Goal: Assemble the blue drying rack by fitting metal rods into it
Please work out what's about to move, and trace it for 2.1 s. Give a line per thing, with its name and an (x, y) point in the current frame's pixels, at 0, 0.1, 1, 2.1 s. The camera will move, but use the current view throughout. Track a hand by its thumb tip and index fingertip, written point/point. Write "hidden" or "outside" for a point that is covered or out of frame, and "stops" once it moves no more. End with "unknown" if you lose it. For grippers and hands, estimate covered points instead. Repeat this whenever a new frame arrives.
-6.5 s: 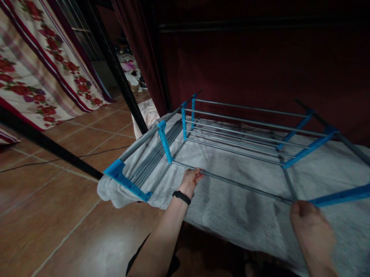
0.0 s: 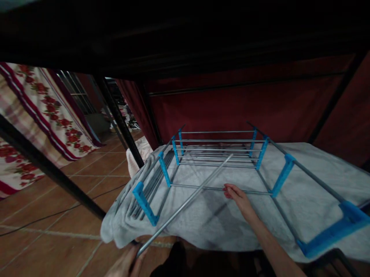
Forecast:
gray metal rod: hidden hidden (202, 250) (214, 270)
right hand: (229, 189)/(225, 187) (231, 192)/(226, 188) (257, 225)/(252, 228) outside

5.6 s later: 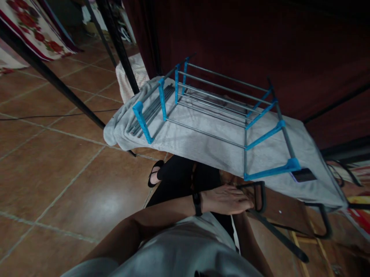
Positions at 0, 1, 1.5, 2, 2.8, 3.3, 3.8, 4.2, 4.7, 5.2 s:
gray metal rod: (260, 218) (275, 218) (183, 167) (184, 163) (187, 162) (185, 159) (186, 156) (195, 158) stops
left hand: (246, 210)/(249, 210) (241, 199)/(258, 199) (192, 170)/(200, 166) (195, 167)/(203, 163) (199, 167)/(206, 164) (199, 165)/(207, 164) (200, 163)/(208, 162) (201, 165)/(209, 163) (199, 166)/(204, 164) (149, 151)/(146, 143)

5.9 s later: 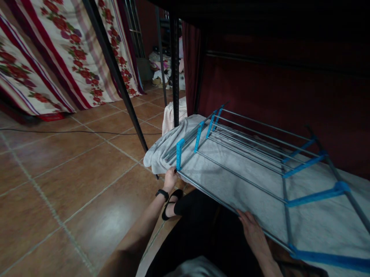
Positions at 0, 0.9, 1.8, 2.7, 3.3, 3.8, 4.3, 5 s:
left hand: (177, 174)/(180, 172) (178, 174)/(180, 173) (181, 170)/(179, 170) (205, 190)/(211, 189) (212, 167)/(214, 167) (230, 171)/(234, 170) (231, 172)/(235, 173) (232, 171)/(236, 172)
right hand: (243, 221)/(237, 210) (244, 221)/(236, 208) (244, 218)/(235, 206) (290, 257)/(290, 249) (280, 261)/(279, 263) (284, 211)/(290, 209) (286, 206)/(287, 203) (288, 203)/(286, 203)

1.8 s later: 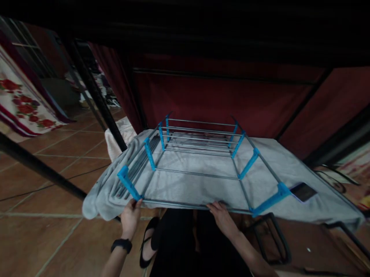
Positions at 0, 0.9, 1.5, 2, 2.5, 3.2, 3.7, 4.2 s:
left hand: (141, 200)/(140, 200) (173, 208)/(180, 202) (173, 180)/(176, 178) (193, 174)/(196, 171) (195, 175)/(198, 174) (195, 174)/(199, 173) (196, 174)/(200, 174) (183, 156)/(182, 155)
right hand: (214, 212)/(205, 206) (254, 222)/(253, 215) (249, 231)/(249, 233) (239, 188)/(243, 183) (240, 182)/(240, 179) (240, 179)/(240, 180) (240, 179)/(240, 180) (232, 177)/(233, 173)

